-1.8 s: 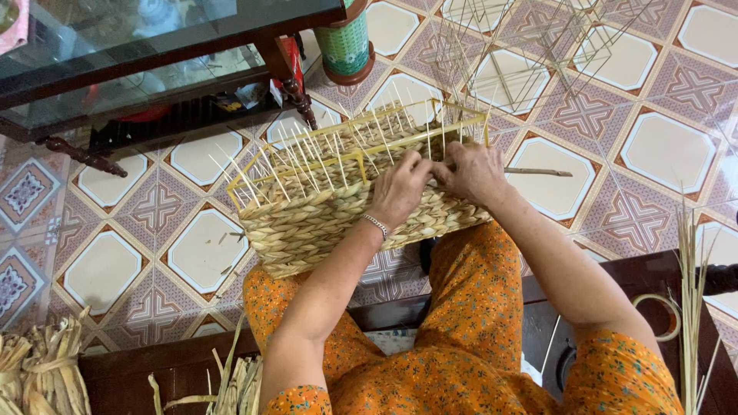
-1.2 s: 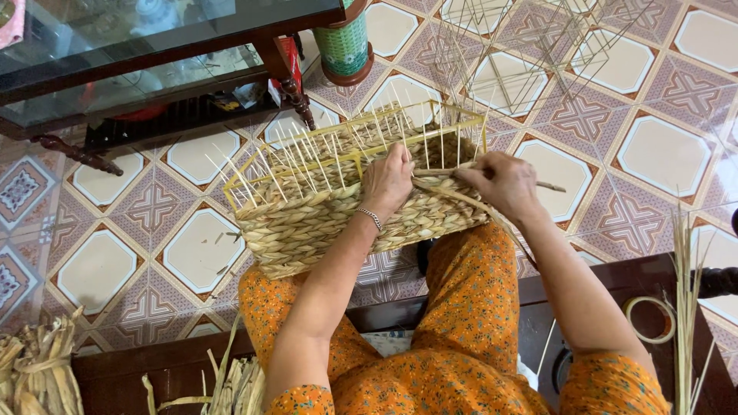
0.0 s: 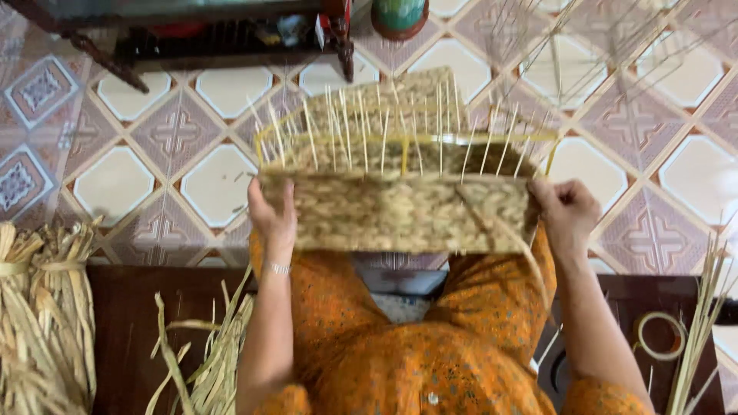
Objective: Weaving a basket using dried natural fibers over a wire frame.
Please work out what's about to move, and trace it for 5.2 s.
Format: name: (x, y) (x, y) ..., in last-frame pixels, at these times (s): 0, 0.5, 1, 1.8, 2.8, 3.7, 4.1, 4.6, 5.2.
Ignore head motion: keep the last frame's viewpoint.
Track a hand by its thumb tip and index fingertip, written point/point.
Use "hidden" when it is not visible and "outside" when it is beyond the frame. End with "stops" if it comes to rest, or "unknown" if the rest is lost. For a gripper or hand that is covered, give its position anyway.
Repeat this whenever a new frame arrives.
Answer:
partly woven basket on yellow wire frame: (398, 184) (405, 200) (406, 209) (395, 213) (390, 217) (393, 219) (393, 220) (396, 222) (389, 219)
long tan dried fiber strand: hidden hidden hidden (197, 344) (648, 221) (573, 221) (545, 226) (582, 209) (526, 294)
left hand: (291, 175)/(259, 169) (298, 195)/(272, 181) (295, 203)/(276, 190) (212, 330)/(202, 336) (436, 203)/(437, 197) (455, 221)/(450, 209) (456, 186)/(465, 172) (459, 232)/(474, 222) (461, 208)/(457, 214)
right hand: (538, 182)/(549, 198) (535, 191)/(540, 201) (532, 197)/(536, 209) (544, 210)/(552, 211) outside/(730, 185) (459, 216)/(474, 217) (470, 255)/(491, 239) (493, 214)/(502, 202) (485, 204)/(499, 211)

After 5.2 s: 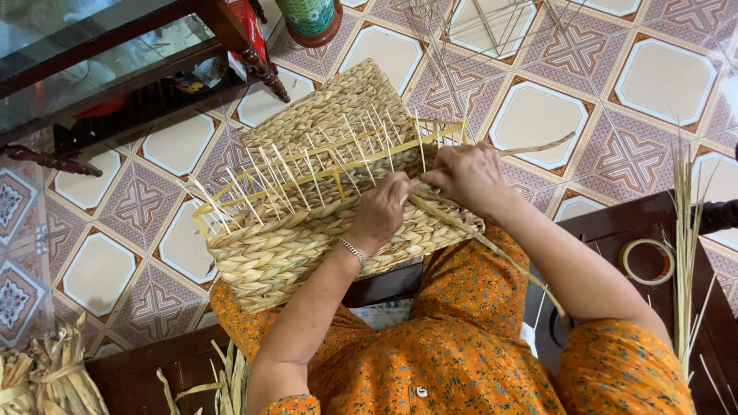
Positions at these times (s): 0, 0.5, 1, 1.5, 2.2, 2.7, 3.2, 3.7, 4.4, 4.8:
long tan dried fiber strand: (490, 247) (447, 191) (541, 147) (495, 210) (461, 181) (453, 185) (476, 199) (480, 202) (468, 194) (476, 196)
slender pale dried fiber strand: hidden hidden hidden hidden hidden hidden hidden hidden (214, 397) (179, 390)
left hand: (406, 184)/(405, 190) (407, 160)/(412, 136) (421, 200)/(430, 179) (432, 188)/(427, 181) (420, 155)/(424, 137) (442, 195)/(438, 191) (440, 172)/(435, 175) (436, 162)/(427, 136) (228, 386)/(211, 390) (190, 384)/(189, 378)
right hand: (424, 173)/(442, 175) (436, 208)/(450, 189) (460, 167)/(450, 158) (453, 170)/(452, 162) (451, 198)/(458, 178) (447, 166)/(464, 159) (447, 168)/(469, 164) (458, 173)/(474, 179) stops

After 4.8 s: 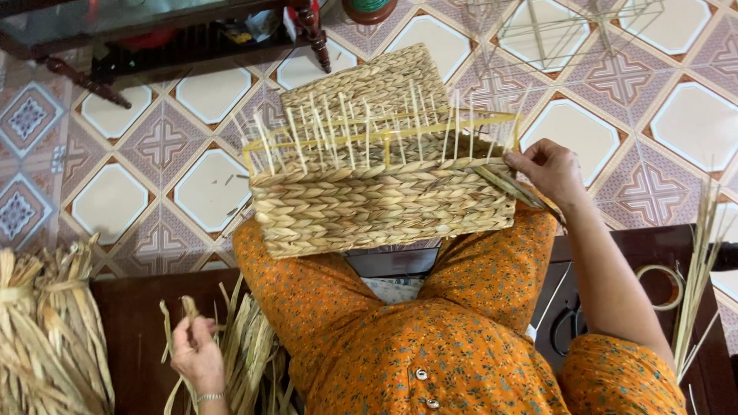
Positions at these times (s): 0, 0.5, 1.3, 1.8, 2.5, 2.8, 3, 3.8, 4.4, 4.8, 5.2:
partly woven basket on yellow wire frame: (383, 184) (375, 192) (373, 189) (372, 188) (369, 189) (376, 186) (370, 192) (369, 193) stops
slender pale dried fiber strand: (190, 323) (469, 190) (599, 180) (582, 156) (546, 181) (606, 148) (541, 218) (591, 188) (524, 173) (525, 113) (509, 112)
left hand: (201, 319)/(201, 314) (454, 208)/(450, 189) (481, 158)/(477, 160) (475, 170)/(475, 167) (487, 156)/(491, 159) (491, 180)/(499, 169) (511, 187)/(493, 177) (489, 160)/(485, 162) (490, 162)/(496, 151) (497, 150)/(491, 147) (496, 166)/(491, 150)
right hand: (512, 158)/(523, 166) (465, 199)/(455, 184) (522, 156)/(528, 159) (483, 168)/(503, 166) (521, 189)/(534, 180) (536, 151)/(543, 148) (529, 150)/(529, 151) (502, 167)/(525, 166) (532, 179)/(543, 173) (527, 139)/(533, 138) (506, 149)/(502, 143)

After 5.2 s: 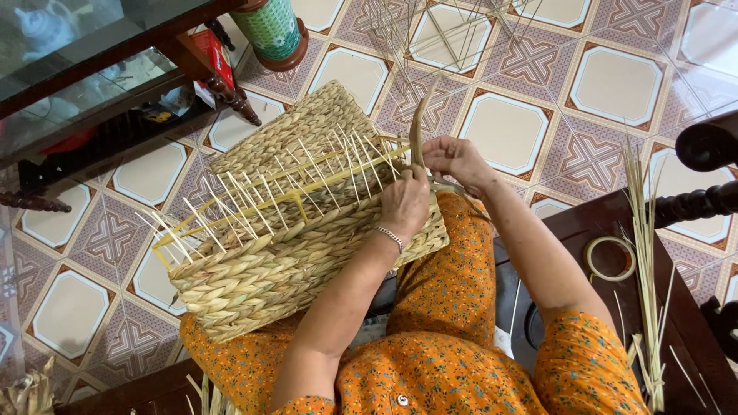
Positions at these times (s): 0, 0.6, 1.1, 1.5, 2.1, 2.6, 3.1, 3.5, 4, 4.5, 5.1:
partly woven basket on yellow wire frame: (303, 236) (304, 236) (300, 242) (302, 237) (266, 244) (283, 138) (265, 209) (274, 214) (256, 233) (264, 225) (255, 235)
slender pale dried fiber strand: (421, 129) (444, 139) (439, 172) (452, 193) (440, 193) (359, 236) (320, 335) (323, 332) (365, 318) (377, 298) hidden
left hand: (423, 180)/(415, 167) (411, 176)/(416, 172) (416, 183)/(413, 191) (426, 179)/(421, 189) (407, 153)/(398, 172) (204, 116)/(204, 145) (207, 229)/(208, 240) (232, 225)/(231, 240) (245, 229)/(244, 243) (259, 231)/(256, 241) (272, 234)/(271, 220)
right hand: (426, 163)/(422, 159) (440, 162)/(441, 159) (442, 153)/(436, 167) (454, 155)/(446, 169) (473, 141)/(454, 147) (427, 106)/(431, 96) (394, 210)/(418, 184) (287, 309)/(288, 295) (264, 254)/(241, 253) (281, 234)/(292, 223) (268, 236)/(252, 229)

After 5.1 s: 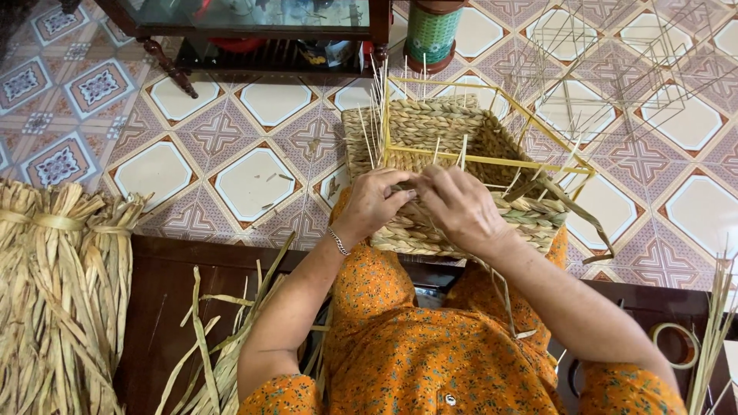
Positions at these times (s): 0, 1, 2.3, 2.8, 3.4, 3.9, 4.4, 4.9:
partly woven basket on yellow wire frame: (475, 175) (462, 174) (459, 174) (459, 173) (457, 175) (457, 175) (459, 174) (464, 170)
wide yellow-green dried fiber strand: hidden hidden (251, 326) (251, 323) (281, 272) (433, 207) (512, 197) (489, 230)
left hand: (411, 192)/(414, 180) (399, 172)/(395, 178) (274, 303)/(276, 300) (275, 306)/(279, 303) (325, 231)/(322, 223) (383, 208)/(379, 203) (396, 188)/(393, 186) (396, 199)/(392, 199)
right hand: (425, 189)/(421, 176) (420, 188)/(440, 194) (421, 224)/(420, 189) (422, 228)/(419, 193) (411, 223)/(412, 207) (468, 187)/(457, 190) (500, 171)/(501, 164) (407, 191)/(419, 194)

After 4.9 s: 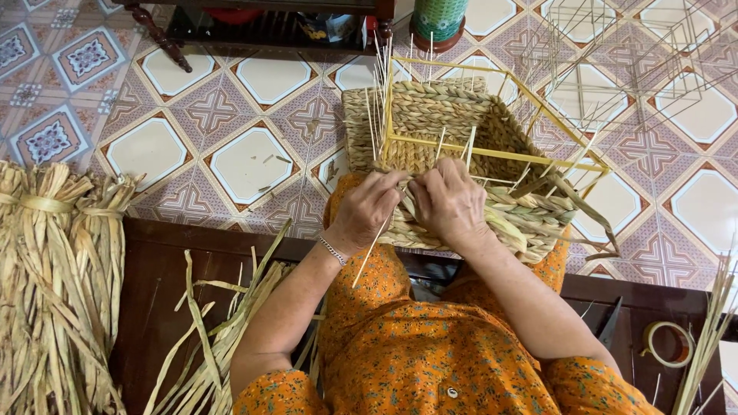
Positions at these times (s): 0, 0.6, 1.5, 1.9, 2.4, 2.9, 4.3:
partly woven basket on yellow wire frame: (479, 164) (471, 157) (480, 161) (479, 166) (481, 165) (490, 166) (494, 167)
wide yellow-green dried fiber strand: (498, 225) (486, 200) (531, 228) (552, 203) (478, 250) (473, 241) (496, 204)
left hand: (402, 189)/(399, 188) (407, 159)/(409, 151) (406, 181)/(431, 158) (424, 198)/(430, 190) (442, 198)/(426, 195) (435, 187)/(430, 185) (430, 185)/(447, 186)
right hand: (414, 180)/(427, 184) (530, 231)/(529, 213) (444, 194)/(444, 182) (440, 170)/(457, 175) (442, 166)/(462, 167) (444, 187)/(467, 189) (497, 208)/(516, 206)

